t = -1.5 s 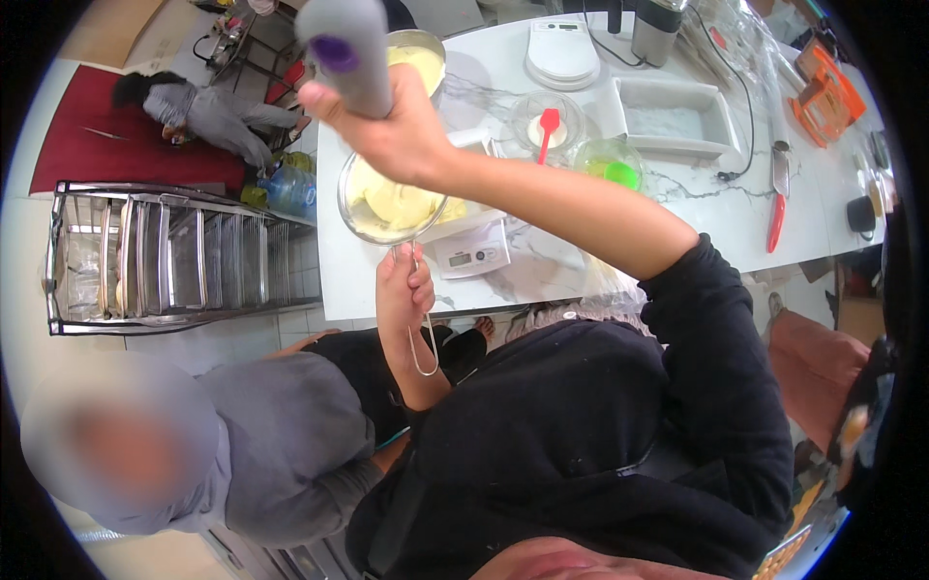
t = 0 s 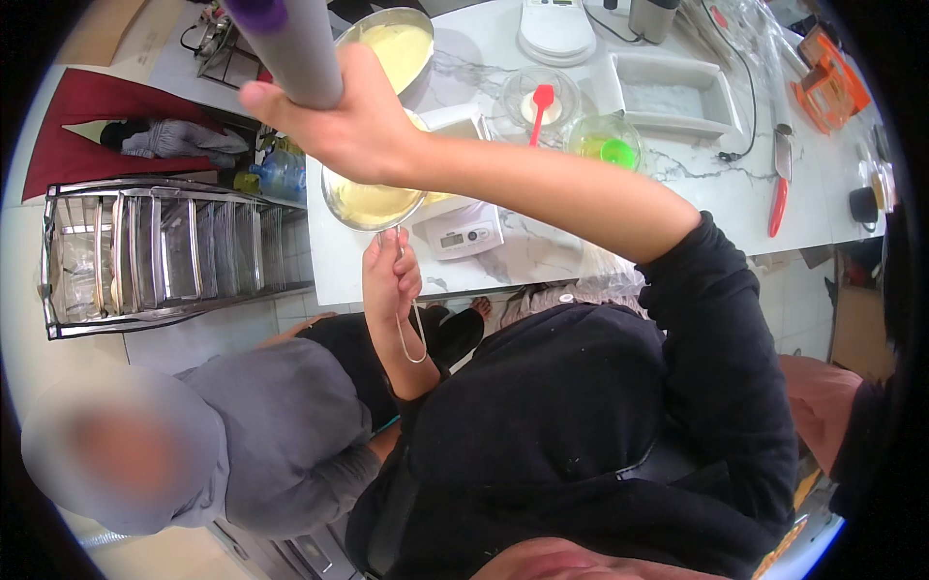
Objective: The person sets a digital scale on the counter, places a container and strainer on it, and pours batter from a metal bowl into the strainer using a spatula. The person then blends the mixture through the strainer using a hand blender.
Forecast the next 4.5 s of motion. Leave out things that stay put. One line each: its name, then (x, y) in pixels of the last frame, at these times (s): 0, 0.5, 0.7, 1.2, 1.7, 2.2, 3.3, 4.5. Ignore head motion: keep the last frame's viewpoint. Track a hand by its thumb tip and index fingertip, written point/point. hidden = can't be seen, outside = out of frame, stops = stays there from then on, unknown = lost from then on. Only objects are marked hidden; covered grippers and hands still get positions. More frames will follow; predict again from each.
grey and purple handled spatula: (308, 70) (304, 59) (311, 68) (454, 36) (393, 100) (389, 19) (336, 157) (302, 95)
metal strainer with wire handle: (376, 188) (384, 182) (387, 180) (393, 171) (385, 194) (397, 174) (391, 168) (385, 194)
left hand: (389, 228)/(404, 240) (393, 227)/(407, 239) (394, 233)/(408, 245) (405, 222)/(420, 236) (406, 225)/(420, 239) (409, 226)/(424, 240) (402, 223)/(416, 234) (397, 230)/(411, 243)
right hand: (255, 105)/(289, 122) (240, 91)/(297, 109) (259, 117)/(297, 113) (389, 20)/(409, 79) (304, 146)/(337, 146) (291, 36)/(347, 66) (302, 192)/(320, 187) (261, 132)/(282, 140)

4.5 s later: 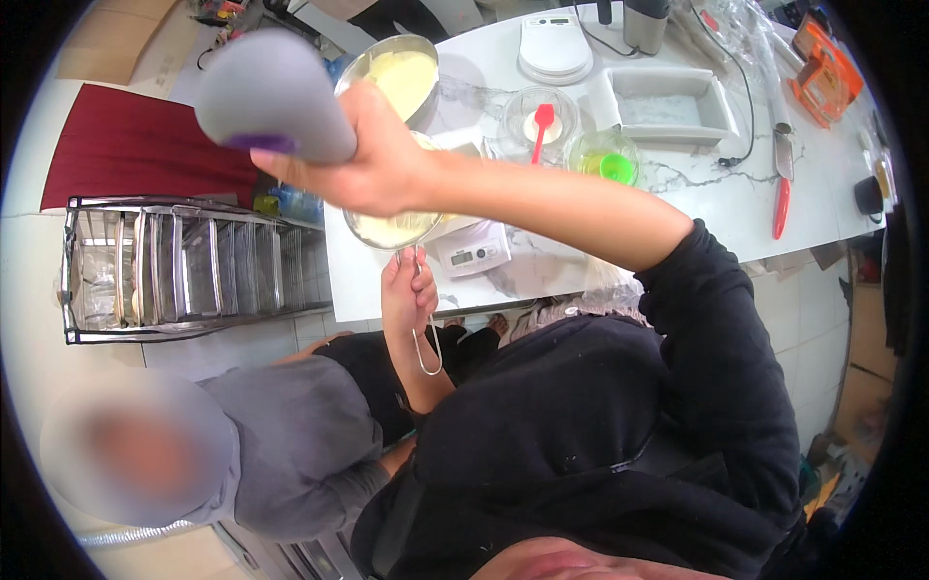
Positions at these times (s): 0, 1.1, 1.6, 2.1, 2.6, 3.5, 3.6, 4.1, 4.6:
grey and purple handled spatula: (312, 128) (325, 97) (310, 190) (341, 138) (318, 224) (337, 165) (331, 146) (341, 123) (307, 206)
metal strainer with wire handle: (395, 215) (393, 206) (401, 176) (398, 204) (401, 178) (382, 218) (382, 218) (378, 214) (375, 199)
left hand: (407, 248)/(421, 260) (403, 244)/(416, 255) (405, 241)/(419, 252) (409, 241)/(422, 254) (406, 252)/(414, 259) (390, 256)/(404, 268) (392, 253)/(405, 266) (391, 259)/(405, 270) (390, 251)/(405, 261)
right hand: (278, 160)/(297, 166) (275, 134)/(308, 146) (280, 233)/(318, 229) (302, 173)/(327, 176) (303, 239)/(311, 235) (292, 201)/(315, 204) (273, 184)/(294, 183) (284, 142)/(328, 161) (270, 237)/(294, 232)

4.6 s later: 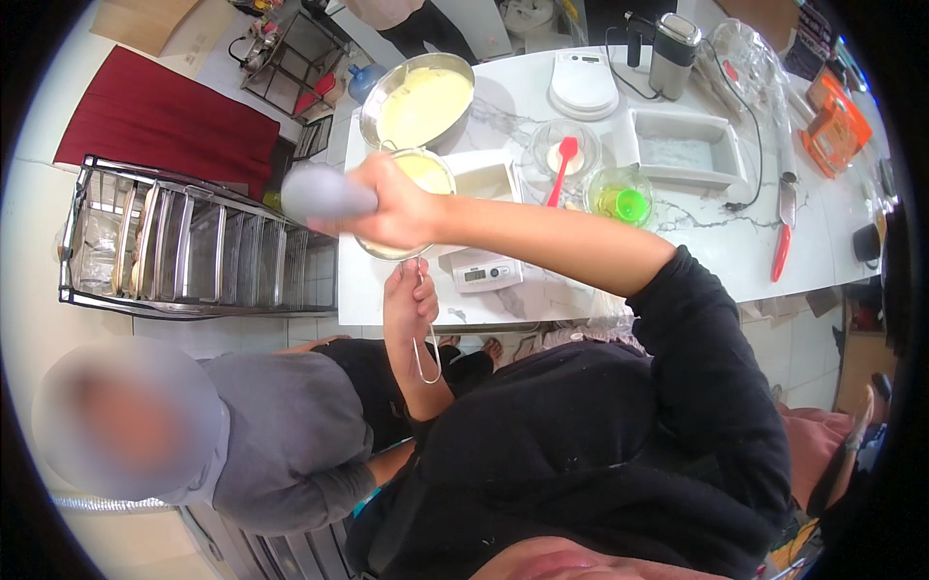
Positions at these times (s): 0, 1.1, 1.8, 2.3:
grey and purple handled spatula: (351, 199) (389, 168) (397, 205) (365, 254)
right hand: (311, 222)/(333, 222) (340, 185)/(361, 192) (365, 220)/(384, 218) (347, 272)/(370, 259)

